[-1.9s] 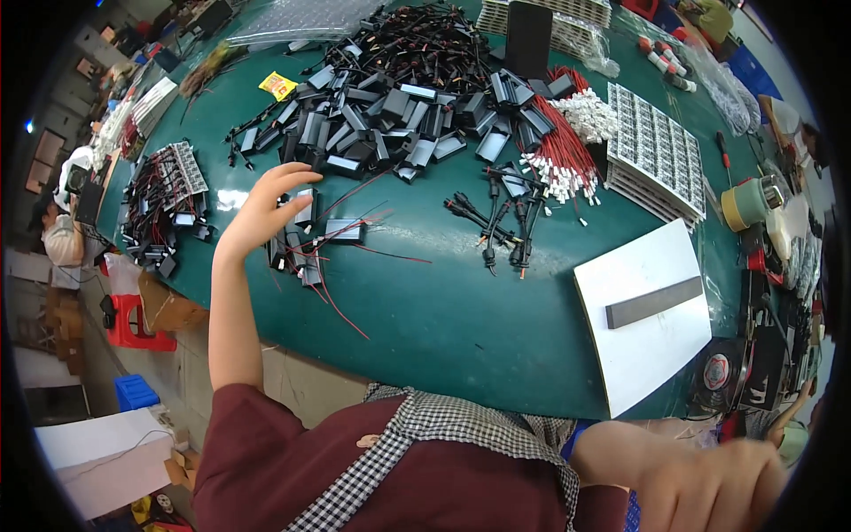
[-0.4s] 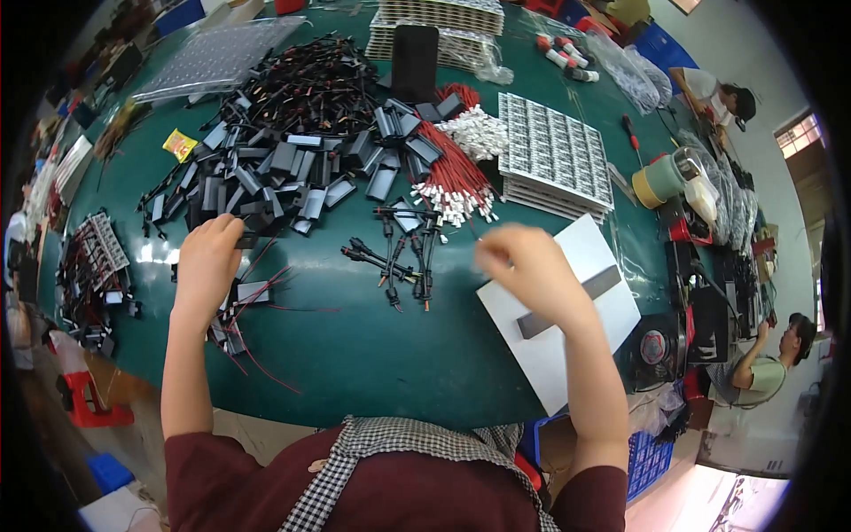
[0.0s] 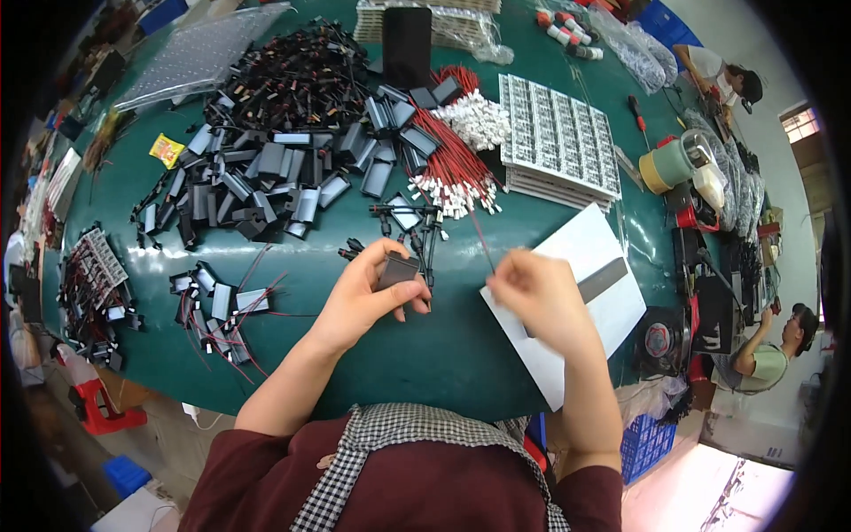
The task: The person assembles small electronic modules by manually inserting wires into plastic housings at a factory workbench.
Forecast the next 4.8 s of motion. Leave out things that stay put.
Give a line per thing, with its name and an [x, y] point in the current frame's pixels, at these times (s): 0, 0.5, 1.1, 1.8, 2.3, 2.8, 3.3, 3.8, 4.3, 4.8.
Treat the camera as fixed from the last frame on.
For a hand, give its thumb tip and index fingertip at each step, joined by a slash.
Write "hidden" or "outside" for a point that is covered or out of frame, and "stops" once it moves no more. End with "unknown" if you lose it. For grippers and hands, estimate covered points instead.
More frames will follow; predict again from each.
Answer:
black plastic housing: [398, 271] [399, 304] [429, 313] [426, 314] [430, 324] [446, 303] [441, 321] hidden hidden hidden
red wire with white connector: [483, 247] [456, 342] [464, 334] [454, 334] [446, 335] [459, 332] [403, 306] hidden hidden hidden
black plastic housing: [296, 230] [296, 230] [296, 230] [296, 230] [296, 230] [296, 230] [296, 230] [296, 230] [296, 230] [328, 206]
left hand: [414, 286]/[405, 263] [431, 320]/[435, 308] [438, 326]/[443, 291] [433, 329]/[456, 294] [431, 340]/[438, 286] [441, 336]/[443, 317] [322, 260]/[331, 265] [232, 269]/[230, 271] [303, 262]/[287, 255] [331, 227]/[315, 217]
right hand: [493, 283]/[501, 283] [468, 366]/[469, 363] [471, 340]/[472, 330] [469, 340]/[468, 335] [427, 349]/[449, 295] [444, 337]/[463, 298] [440, 341]/[459, 302] [477, 245]/[482, 221] [478, 202]/[488, 207] [465, 362]/[472, 348]

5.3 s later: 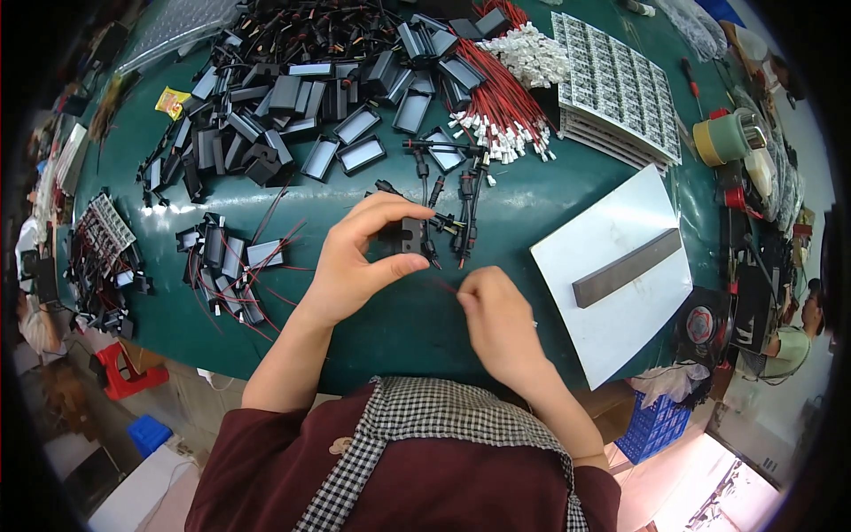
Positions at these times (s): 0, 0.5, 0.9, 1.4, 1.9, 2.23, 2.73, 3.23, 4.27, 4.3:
black plastic housing: [406, 237] [425, 267] [430, 272] [431, 274] [442, 283] [456, 288] [480, 285] [487, 285] hidden hidden
red wire with white connector: [448, 286] [472, 286] [471, 296] [470, 295] [471, 296] [467, 294] [490, 295] [459, 286] hidden hidden
left hand: [425, 265]/[426, 214] [450, 298]/[458, 245] [453, 307]/[462, 252] [451, 305]/[457, 248] [454, 308]/[463, 263] [464, 311]/[463, 264] [452, 311]/[474, 290] [418, 272]/[413, 274] [288, 247]/[272, 240] [297, 238]/[282, 227]
right hand: [466, 296]/[469, 292] [494, 302]/[492, 283] [488, 302]/[491, 289] [488, 304]/[489, 295] [485, 303]/[490, 293] [436, 331]/[477, 238] [460, 305]/[482, 259] [471, 302]/[494, 271] [509, 173]/[526, 173] [508, 188]/[526, 190]

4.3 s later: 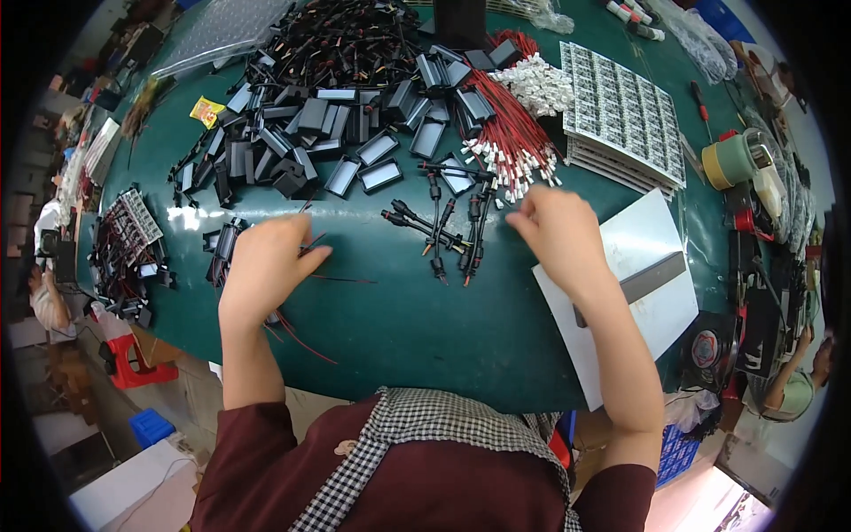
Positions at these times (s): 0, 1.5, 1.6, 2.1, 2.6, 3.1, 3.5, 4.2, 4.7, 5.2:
black plastic housing: [380, 176] [435, 265] [436, 265] [439, 271] [441, 272] [444, 274] [463, 300] [479, 291] [206, 251] hidden
red wire with white connector: hidden [478, 302] [474, 305] [475, 299] [477, 298] [479, 299] [488, 317] [467, 301] [141, 258] hidden
left hand: [316, 249]/[303, 237] [419, 253]/[444, 222] [414, 250]/[445, 230] [420, 254]/[450, 241] [426, 256]/[446, 244] [428, 257]/[447, 249] [457, 304]/[457, 255] [460, 305]/[466, 298] [147, 251]/[166, 248] [328, 247]/[314, 224]
right hand: [516, 212]/[533, 214] [489, 317]/[491, 306] [487, 316]/[489, 305] [487, 306]/[489, 302] [489, 307]/[492, 303] [488, 308]/[490, 303] [437, 334]/[479, 254] [488, 289]/[470, 256] [472, 289]/[483, 250] [506, 201]/[524, 207]

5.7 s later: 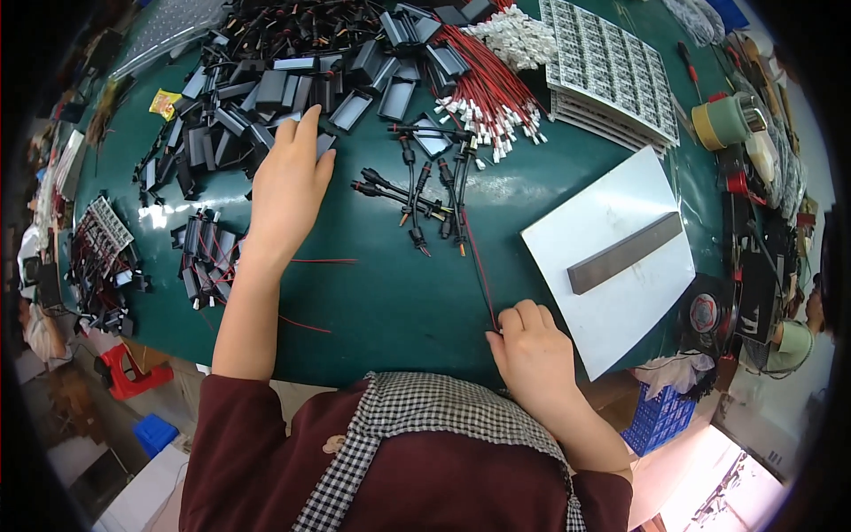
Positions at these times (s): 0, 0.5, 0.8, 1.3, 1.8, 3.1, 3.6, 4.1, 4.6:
black plastic housing: [323, 144] [421, 226] [429, 240] [439, 253] [446, 261] [375, 324] hidden hidden hidden
red wire with white connector: [481, 277] [490, 293] [497, 307] [483, 281] [475, 283] [320, 321] hidden hidden hidden
black plastic housing: [350, 110] [350, 110] [350, 110] [350, 110] [350, 110] [350, 110] [350, 110] [355, 115] [418, 224]
red wire with white connector: hidden hidden hidden hidden hidden hidden hidden [473, 224] [463, 253]
left hand: [328, 154]/[314, 111] [424, 244]/[430, 193] [434, 264]/[447, 214] [439, 279]/[460, 233] [438, 282]/[469, 239] [177, 315]/[210, 303] [286, 236]/[273, 232] [352, 128]/[346, 116] [408, 240]/[411, 235]
right hand: [493, 335]/[506, 319] [475, 265]/[484, 260] [497, 290]/[494, 288] [491, 289]/[492, 284] [483, 288]/[489, 283] [425, 329]/[425, 260] [503, 151]/[518, 142] [510, 277]/[512, 254] [471, 273]/[483, 263]

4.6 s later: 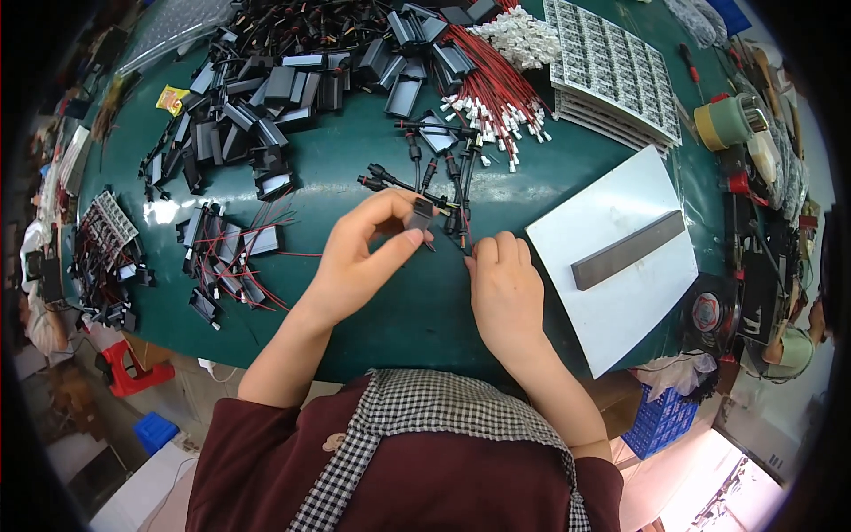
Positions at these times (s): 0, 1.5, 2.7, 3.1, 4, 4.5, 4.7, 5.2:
black plastic housing: [420, 214] [472, 287] hidden hidden hidden hidden hidden hidden
red wire with white connector: [465, 247] [468, 298] hidden hidden hidden hidden hidden hidden
black plastic housing: hidden hidden hidden hidden [375, 239] [417, 250] stops
red wire with white connector: hidden hidden [495, 132] [495, 143] [428, 266] [463, 278] stops
left hand: [411, 232]/[413, 227] [456, 305]/[468, 276] [283, 264]/[268, 263] [286, 180]/[268, 165] [357, 211]/[363, 211] [409, 259]/[424, 230] stops
right hand: [473, 267]/[485, 257] [437, 330]/[475, 234] [510, 161]/[524, 150] [512, 190]/[532, 189] [451, 276]/[453, 272] [482, 289]/[484, 276] stops

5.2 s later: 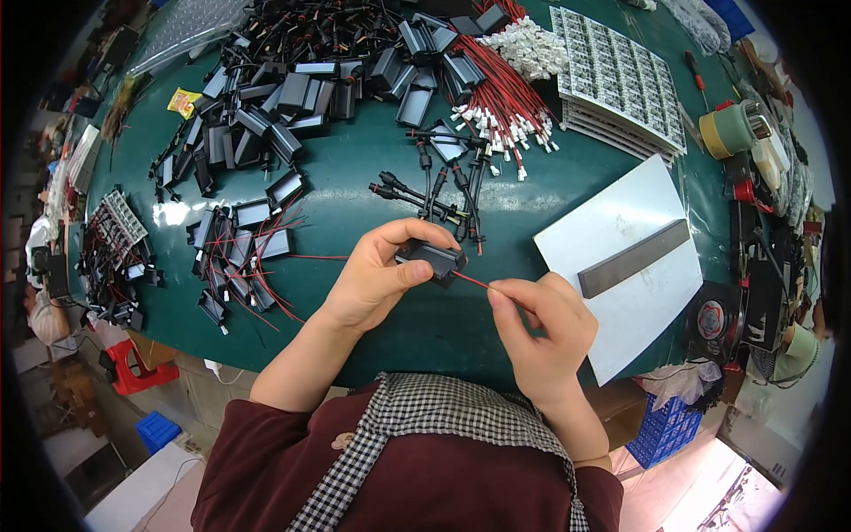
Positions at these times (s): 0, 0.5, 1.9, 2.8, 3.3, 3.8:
red wire with white connector: [479, 283] [478, 285] [212, 247] hidden hidden hidden
black plastic housing: [285, 189] [285, 189] [285, 189] [293, 185] [263, 159] [411, 246]
red wire with white connector: hidden hidden hidden [531, 151] [454, 306] [444, 306]
left hand: [429, 268]/[440, 244] [444, 278]/[446, 250] [208, 258]/[199, 257] [292, 193]/[286, 170] [275, 172]/[264, 143] [403, 241]/[437, 213]
right hand: [495, 294]/[498, 286] [495, 294]/[500, 287] [509, 261]/[521, 216] [551, 176]/[551, 173] [511, 328]/[520, 325] [423, 308]/[427, 294]

